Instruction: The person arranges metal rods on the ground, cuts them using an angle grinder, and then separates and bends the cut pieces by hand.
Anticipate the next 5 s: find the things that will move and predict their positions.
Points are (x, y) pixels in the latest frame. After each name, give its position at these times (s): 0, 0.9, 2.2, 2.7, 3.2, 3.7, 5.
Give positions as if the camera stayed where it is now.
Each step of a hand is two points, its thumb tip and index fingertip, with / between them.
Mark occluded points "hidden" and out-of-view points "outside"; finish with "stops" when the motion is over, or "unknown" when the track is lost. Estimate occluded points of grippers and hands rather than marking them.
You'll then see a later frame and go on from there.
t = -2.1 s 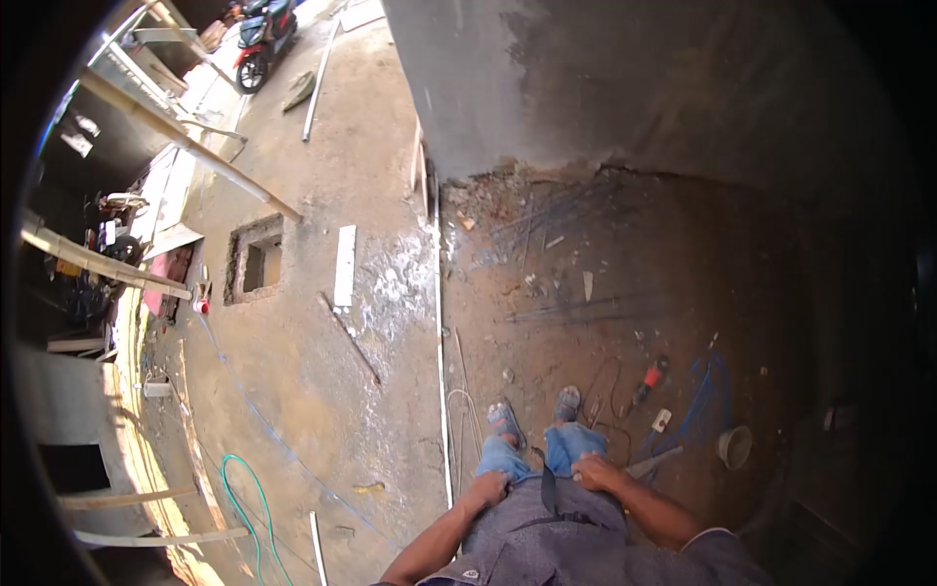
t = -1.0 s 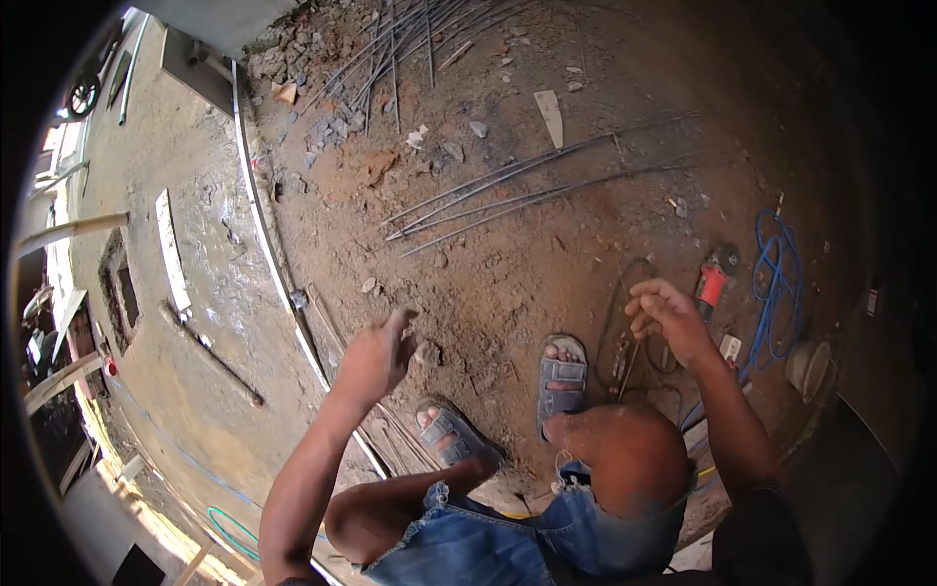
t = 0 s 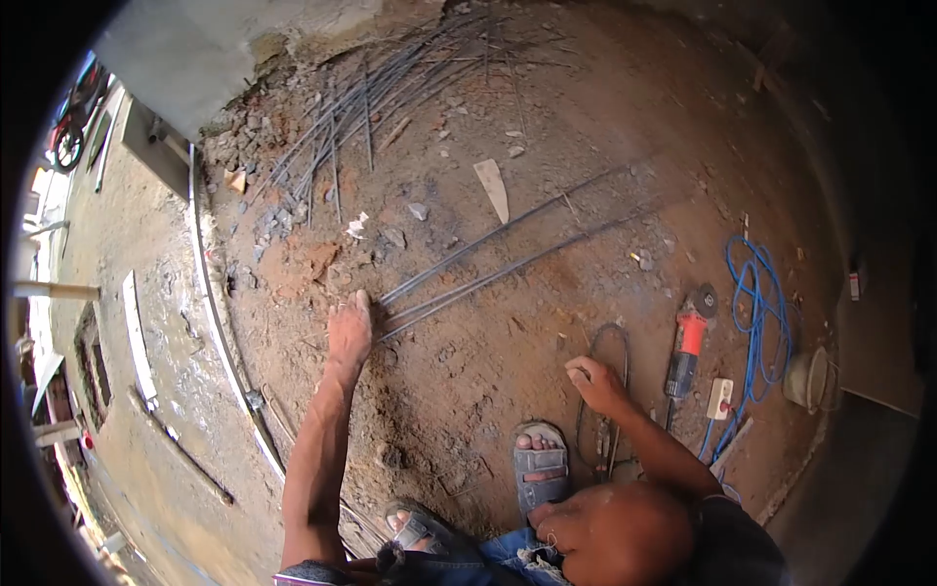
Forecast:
short metal rod: (367, 117) (367, 117) (440, 238) (414, 282) (412, 265) (400, 246) (390, 367)
long thin metal rod: (505, 227) (523, 224) (500, 243) (460, 271) (468, 258) stops
long thin metal rod: (520, 264) (476, 283) (503, 279) (470, 294) (495, 296) stops
small rusty bent metal tool: hidden (336, 328) (336, 328) (328, 339) (321, 351) (327, 375) (274, 359)
left hand: (361, 312)/(360, 301) (391, 337)/(390, 328) (388, 339)/(387, 323) (329, 367)/(328, 369) (325, 343)/(323, 340) (325, 368)/(312, 366) (256, 355)/(256, 361)
right hand: (576, 373)/(573, 366) (388, 174)/(384, 161) (542, 285)/(533, 277) (484, 255)/(479, 247) (490, 244)/(484, 240) (515, 293)/(509, 282) (455, 441)/(442, 438)

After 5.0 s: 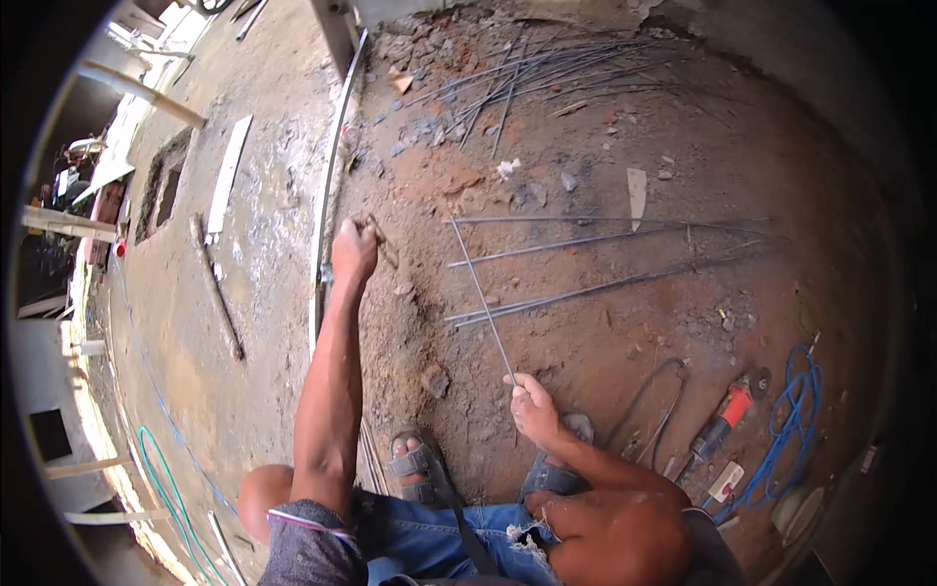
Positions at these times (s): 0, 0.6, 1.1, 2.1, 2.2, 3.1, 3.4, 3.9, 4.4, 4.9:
short metal rod: (483, 300) (578, 247) (534, 216) (533, 230) (533, 231) (535, 231) (533, 226) (533, 228) (534, 225) (540, 225)
left hand: (370, 225)/(365, 231) (475, 133)/(457, 109) (450, 230)/(448, 213) (521, 228)/(520, 225) (522, 228)/(521, 224) (521, 228)/(521, 224) (520, 220)/(520, 219) (522, 224)/(522, 221) (520, 221)/(520, 222) (529, 223)/(524, 220)
right hand: (514, 390)/(502, 383) (620, 343)/(617, 333) (618, 220)/(611, 213) (590, 226)/(586, 222) (591, 227)/(587, 224) (635, 203)/(648, 187) (637, 202)/(647, 183) (636, 206)/(644, 189) (606, 362)/(603, 359) (550, 433)/(550, 428)

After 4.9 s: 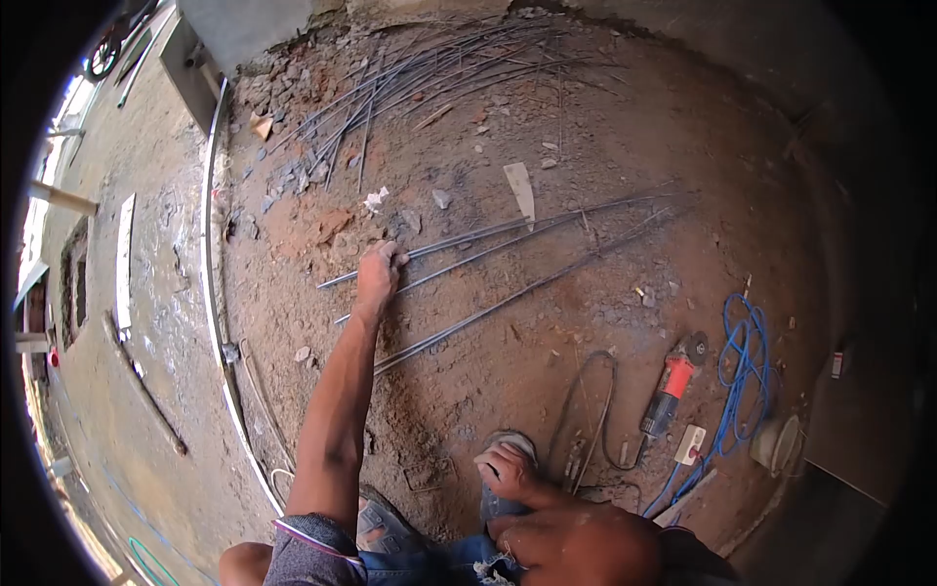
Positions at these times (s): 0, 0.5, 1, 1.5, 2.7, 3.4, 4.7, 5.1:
red angle grinder: (674, 381) (674, 381) (674, 381) (674, 381) (676, 377) (617, 379) (474, 365) (482, 361)
short metal rod: (422, 251) (441, 302) (441, 411) (459, 412) stops
long thin metal rod: (498, 227) (498, 227) (498, 227) (489, 235) (498, 243) (492, 250) stops
left hand: (406, 257)/(400, 255) (418, 324)/(412, 323) (428, 387)/(422, 379) (384, 274)/(387, 265) (389, 287)/(381, 289) (578, 411)/(582, 382) (428, 349)/(480, 350) (438, 348)/(485, 352)
right hand: (484, 464)/(482, 460) (488, 461)/(489, 453) (605, 373)/(602, 375) (600, 243)/(602, 238) (656, 392)/(690, 384) (610, 439)/(615, 399) (477, 440)/(464, 386) (487, 437)/(474, 403)

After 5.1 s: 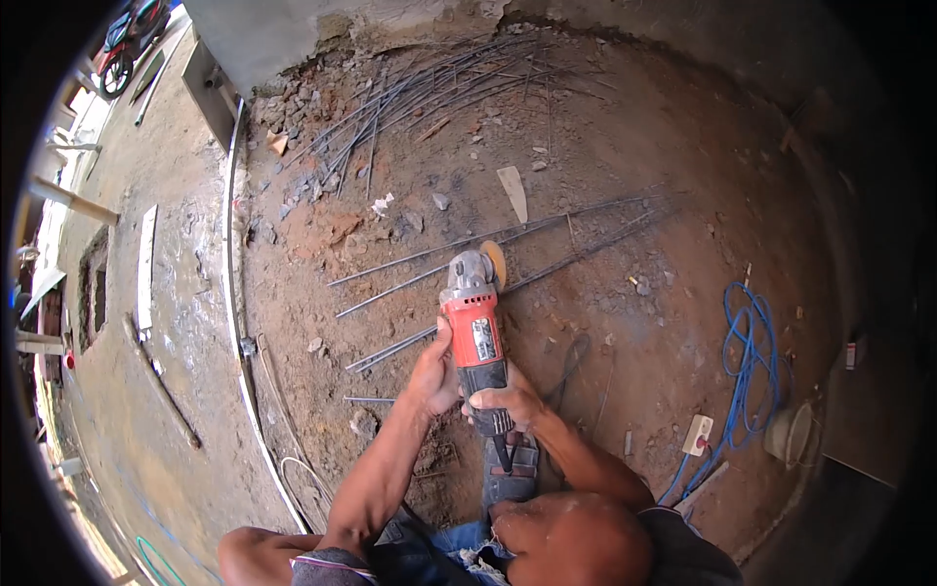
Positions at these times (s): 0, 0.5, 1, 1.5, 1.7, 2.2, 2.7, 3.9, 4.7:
red angle grinder: (476, 335) (472, 331) (532, 260) (519, 248) stops
long thin metal rod: (483, 236) (483, 236) (475, 238) (466, 241) (464, 241) (463, 241) (462, 242) stops
left hand: (434, 321)/(478, 327) (426, 307)/(477, 313) (417, 262)/(412, 252) (400, 261)/(399, 262) stops
right hand: (478, 401)/(468, 374) (470, 393)/(464, 344) (529, 306)/(532, 281) (519, 292)/(517, 273) stops

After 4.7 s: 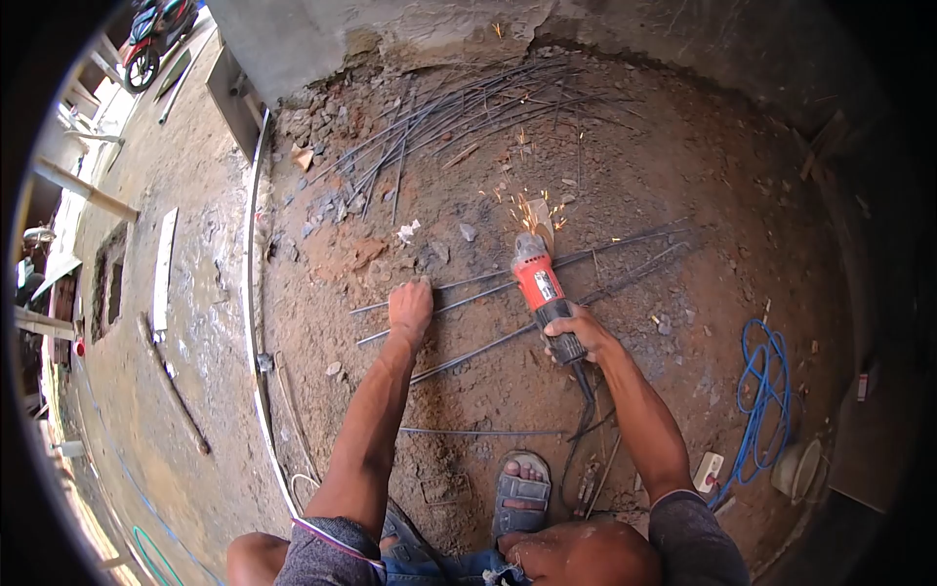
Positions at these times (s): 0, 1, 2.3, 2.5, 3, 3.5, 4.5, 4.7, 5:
red angle grinder: (543, 290) hidden (545, 291) (543, 286) (603, 353) (566, 345) (558, 340) stops
long thin metal rod: (504, 338) (504, 338) (504, 338) (504, 338) (513, 334) (490, 314) stops
left hand: (424, 288)/(423, 290) (423, 289)/(421, 291) (424, 289)/(422, 289) (424, 289)/(422, 291) (460, 367)/(457, 361) (441, 334)/(441, 332) stops

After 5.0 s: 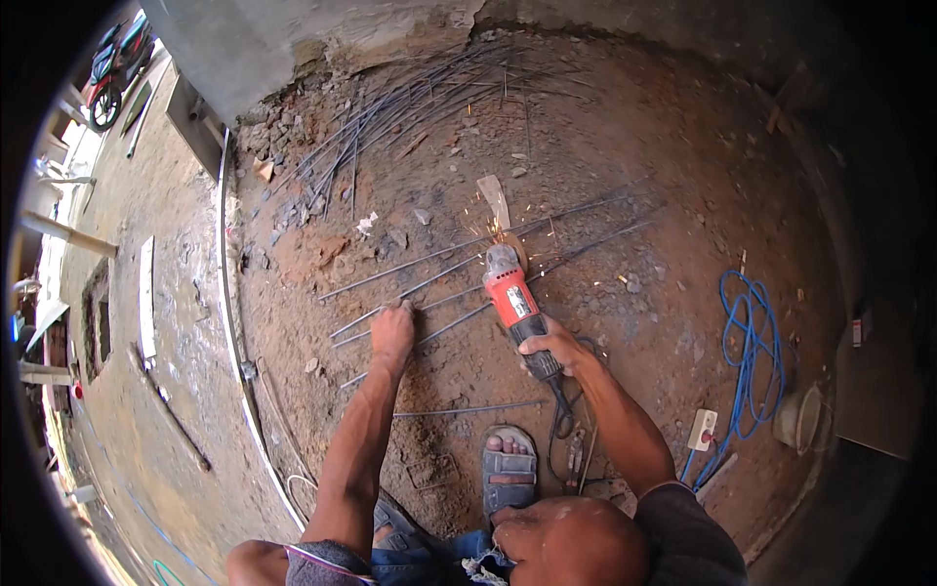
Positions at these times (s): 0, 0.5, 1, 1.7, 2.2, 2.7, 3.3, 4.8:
red angle grinder: (515, 306) (516, 306) (516, 306) (514, 305) (515, 304) (516, 304) (513, 301) (664, 314)
right hand: (524, 349)/(519, 331) (526, 348)/(521, 334) (526, 348)/(523, 332) (524, 346)/(520, 332) (526, 346)/(521, 331) (528, 346)/(523, 332) (526, 343)/(521, 330) (643, 352)/(669, 341)

